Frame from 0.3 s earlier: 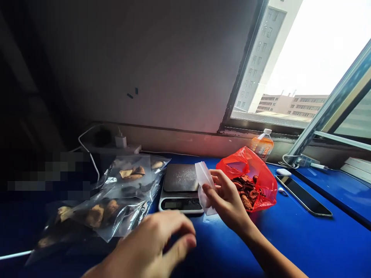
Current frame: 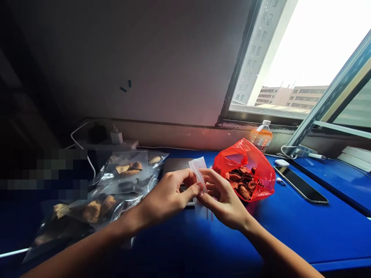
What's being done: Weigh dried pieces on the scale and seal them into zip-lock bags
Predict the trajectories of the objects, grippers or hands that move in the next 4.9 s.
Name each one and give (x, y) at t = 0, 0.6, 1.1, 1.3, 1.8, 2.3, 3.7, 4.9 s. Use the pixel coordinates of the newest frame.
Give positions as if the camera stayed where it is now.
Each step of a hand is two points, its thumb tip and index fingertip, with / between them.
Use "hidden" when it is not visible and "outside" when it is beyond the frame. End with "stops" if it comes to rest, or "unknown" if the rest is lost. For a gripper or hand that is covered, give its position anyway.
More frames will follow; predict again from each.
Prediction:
clear zip-lock bag: (201, 185) (196, 184) (206, 176) (219, 168) (255, 149) (317, 183) (251, 119) (169, 168)
red plastic bag: (245, 171) (245, 171) (245, 171) (245, 171) (245, 171) (249, 172) (238, 185) (238, 185)
left hand: (206, 184)/(201, 190) (198, 187)/(194, 192) (203, 176)/(199, 183) (214, 166)/(206, 173) (249, 114)/(244, 119) (235, 172)/(242, 160) (172, 174)/(179, 165) (143, 154)/(145, 154)
right hand: (194, 194)/(190, 177) (195, 192)/(192, 176) (213, 178)/(204, 167) (209, 180)/(214, 144) (259, 191)/(244, 184) (322, 200)/(335, 202) (255, 134)/(245, 121) (215, 152)/(209, 153)

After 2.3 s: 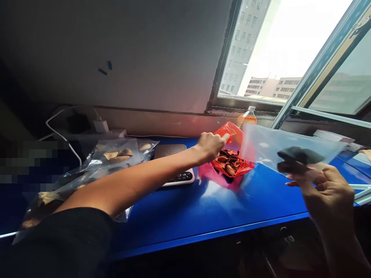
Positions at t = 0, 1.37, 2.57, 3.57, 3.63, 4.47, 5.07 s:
clear zip-lock bag: (287, 153) (233, 96) (154, 152) (168, 187) (167, 187) (175, 207) (180, 186)
red plastic bag: (233, 151) (219, 156) stops
left hand: (221, 152)/(227, 141) (160, 152)/(168, 146) (130, 138)/(132, 138) (147, 156)/(146, 160) (148, 158)/(146, 161) (156, 169)/(157, 172) (154, 165)/(153, 167)
right hand: (289, 166)/(298, 167) (235, 109)/(227, 100) (201, 132)/(197, 135) (177, 151)/(181, 154) (176, 153)/(179, 151) (167, 168)/(164, 162) (192, 150)/(195, 142)

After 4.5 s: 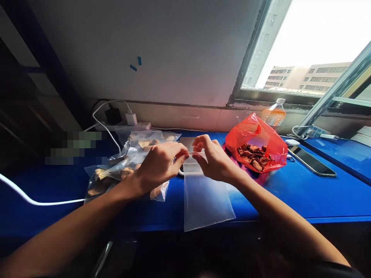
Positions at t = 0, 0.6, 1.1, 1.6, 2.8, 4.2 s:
clear zip-lock bag: (205, 192) (207, 174) (212, 191) (239, 176) (236, 171) (236, 171)
clear zip-lock bag: (145, 144) (145, 144) (145, 144) (147, 145) (182, 158) (184, 166)
left hand: (187, 156)/(187, 159) (184, 152)/(183, 154) (191, 161)/(191, 162) (154, 138)/(143, 130) (174, 158)/(189, 149) (191, 167)/(194, 162)
right hand: (195, 156)/(193, 150) (217, 141)/(219, 134) (202, 155)/(197, 158) (226, 155)/(224, 157) (200, 155)/(196, 153) (189, 180)/(186, 147)

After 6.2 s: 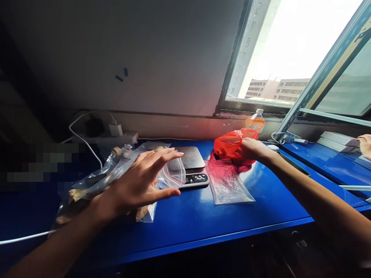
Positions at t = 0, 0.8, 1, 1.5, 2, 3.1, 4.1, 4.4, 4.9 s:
clear zip-lock bag: (165, 173) (167, 173) (166, 172) (166, 174) (165, 173) (167, 172) (176, 155) (212, 138) (258, 121)
red plastic bag: (235, 148) (237, 151) (234, 151) (235, 150) (218, 137) (218, 147) (224, 146) (237, 145) (237, 145)
left hand: (178, 191)/(181, 156) (176, 189)/(181, 157) (176, 190)/(181, 158) (178, 189)/(181, 158) (177, 188)/(181, 158) (176, 189)/(181, 156) (185, 178)/(185, 128) (233, 120)/(215, 97) (252, 123)/(240, 81)
right hand: (239, 149)/(239, 150) (240, 149)/(233, 138) (235, 150)/(228, 142) (238, 148)/(236, 148) (228, 133)/(225, 135) (229, 140)/(227, 141) (224, 149)/(226, 152) (232, 150)/(212, 154) (261, 154)/(256, 151)

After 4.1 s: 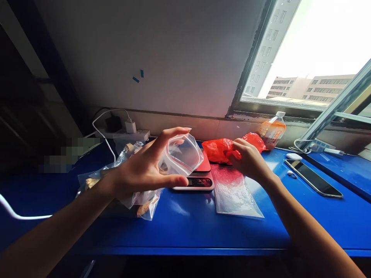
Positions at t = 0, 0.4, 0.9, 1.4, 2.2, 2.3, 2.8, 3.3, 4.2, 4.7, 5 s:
clear zip-lock bag: (177, 157) (215, 142) (272, 125) (284, 152) (233, 139) (233, 139) (244, 135) (294, 121) (194, 156) (170, 181) (158, 209)
red plastic bag: (232, 149) (244, 151) (244, 151) (234, 151) (229, 151) (230, 151) (232, 149) (231, 150) (231, 150) (233, 145) (233, 144)
left hand: (184, 181)/(187, 129) (235, 126)/(220, 98) (261, 130)/(250, 80) (222, 139)/(228, 130) (223, 135)/(231, 119) (223, 138)/(231, 122) (216, 134)/(217, 121) (197, 168)/(202, 145) (169, 151)/(172, 150) (163, 147)/(163, 148) (170, 173)/(170, 173)
right hand: (232, 152)/(233, 156) (236, 157)/(215, 158) (273, 164)/(266, 160) (280, 164)/(298, 153) (230, 134)/(237, 138) (229, 132)/(238, 139) (256, 119)/(256, 115) outside (225, 141)/(227, 143) (218, 159)/(220, 156) (219, 157)/(222, 155)

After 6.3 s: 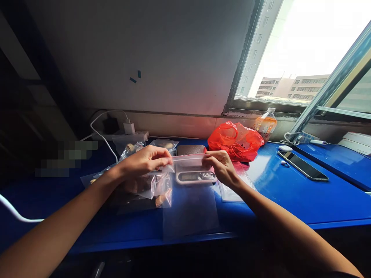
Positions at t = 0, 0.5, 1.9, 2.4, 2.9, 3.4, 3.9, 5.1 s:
clear zip-lock bag: (190, 197) (193, 201) (200, 216) (195, 203) (190, 178) (255, 191) (240, 187) (240, 187)
clear zip-lock bag: (148, 155) (148, 155) (148, 155) (148, 155) (148, 155) (148, 155) (153, 160) (179, 170)
left hand: (173, 162)/(170, 169) (175, 166)/(171, 170) (179, 185)/(167, 195) (171, 179)/(156, 190) (164, 155)/(161, 167) (160, 150)/(155, 152) (165, 152)/(157, 140) (169, 162)/(174, 155)
right hand: (204, 160)/(208, 171) (203, 161)/(200, 145) (191, 176)/(189, 172) (202, 159)/(204, 151) (204, 152)/(201, 154) (250, 159)/(250, 163) (237, 154)/(242, 156) (201, 151)/(204, 143)

